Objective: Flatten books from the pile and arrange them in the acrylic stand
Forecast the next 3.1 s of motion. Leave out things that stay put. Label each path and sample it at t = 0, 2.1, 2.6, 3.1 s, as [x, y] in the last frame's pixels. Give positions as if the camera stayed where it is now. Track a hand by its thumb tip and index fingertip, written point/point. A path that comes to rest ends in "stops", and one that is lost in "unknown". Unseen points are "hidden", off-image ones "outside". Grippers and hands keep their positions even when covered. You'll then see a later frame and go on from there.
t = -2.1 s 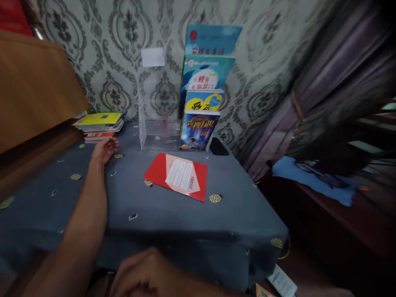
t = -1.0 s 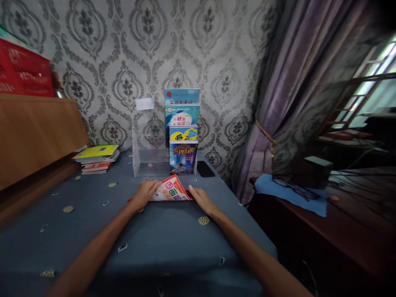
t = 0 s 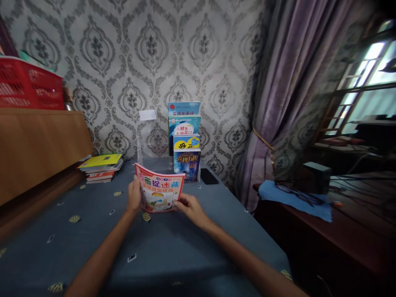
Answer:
red picture puzzle book: [160, 191] [150, 114] [152, 118] [155, 121]
right hand: [172, 202]/[170, 203] [159, 111]/[159, 110] [161, 107]/[160, 99] [165, 110]/[162, 105]

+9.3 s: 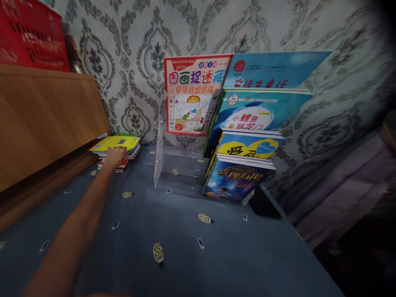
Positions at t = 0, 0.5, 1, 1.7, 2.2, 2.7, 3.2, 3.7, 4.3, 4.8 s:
yellow math workbook: [116, 144] [116, 146] [116, 149] [116, 161] [114, 166] [115, 167] [109, 193] [114, 211] [118, 209] [119, 209]
left hand: [128, 151]/[126, 153] [123, 155]/[124, 156] [118, 163]/[121, 162] [106, 183]/[114, 180] [100, 187]/[106, 181] [108, 174]/[99, 165] [94, 196]/[91, 187] [91, 221]/[98, 201] [118, 192]/[118, 187] [118, 192]/[118, 186]

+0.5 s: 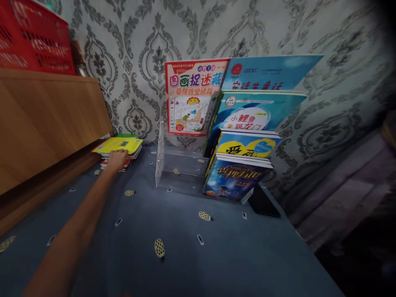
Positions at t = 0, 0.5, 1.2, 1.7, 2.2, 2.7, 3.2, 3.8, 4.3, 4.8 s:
yellow math workbook: [118, 146] [119, 149] [118, 161] [116, 166] [117, 166] [111, 192] [117, 208] stops
left hand: [125, 155]/[126, 156] [120, 163]/[124, 161] [109, 182]/[116, 179] [103, 186]/[109, 180] [111, 173]/[102, 165] [98, 194]/[95, 186] [95, 218]/[101, 199] [120, 190]/[120, 185] stops

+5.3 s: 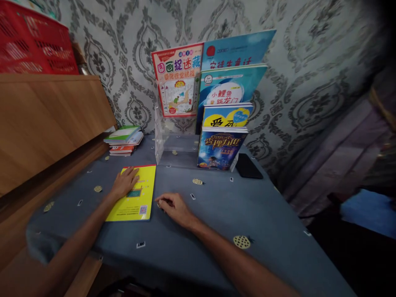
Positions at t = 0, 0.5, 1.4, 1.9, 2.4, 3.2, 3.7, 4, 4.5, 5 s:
yellow math workbook: [133, 192] [143, 209] [194, 202] [191, 200] [186, 196] [190, 195] stops
left hand: [136, 176]/[138, 170] [154, 190]/[159, 182] [195, 183]/[196, 183] [191, 185]/[194, 183] [183, 192]/[190, 183] [184, 188]/[191, 184] [173, 181]/[173, 181] [173, 181]/[174, 181] [171, 178]/[174, 176] [194, 184]/[196, 182]
right hand: [159, 202]/[152, 204] [165, 208]/[160, 208] [188, 224]/[180, 209] [196, 214]/[189, 202] [198, 213]/[194, 198] [195, 196]/[193, 182] [206, 194]/[206, 184] [212, 193]/[208, 185] [216, 192]/[207, 183] [223, 185]/[215, 175]

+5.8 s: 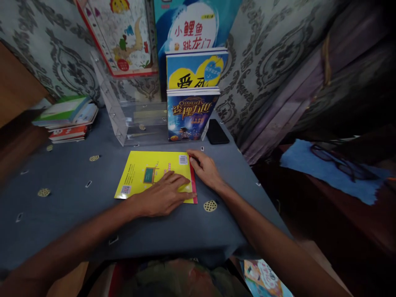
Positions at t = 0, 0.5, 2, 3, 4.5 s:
yellow math workbook: [158, 176] [158, 176] [163, 186] stops
left hand: [184, 200]/[197, 198] [162, 171]/[167, 158] [167, 168]/[163, 169] [174, 163]/[178, 156] [160, 189]/[166, 180]
right hand: [191, 158]/[183, 152] [185, 166]/[180, 156] [189, 159]/[176, 160] [202, 207]/[182, 196] [197, 229]/[186, 225]

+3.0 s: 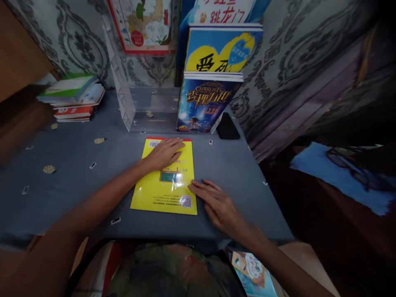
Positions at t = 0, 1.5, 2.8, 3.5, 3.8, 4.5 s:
yellow math workbook: [167, 173] [165, 174] [166, 175] [191, 150] [195, 145] [179, 166]
left hand: [181, 152]/[185, 147] [165, 177]/[171, 169] [136, 176]/[160, 173] [162, 141]/[164, 144] [160, 134]/[167, 142] [155, 139]/[152, 132]
right hand: [207, 198]/[188, 186] [200, 219]/[189, 214] [185, 181]/[180, 168] [213, 180]/[197, 169] [203, 163]/[196, 153] [199, 159]/[204, 148]

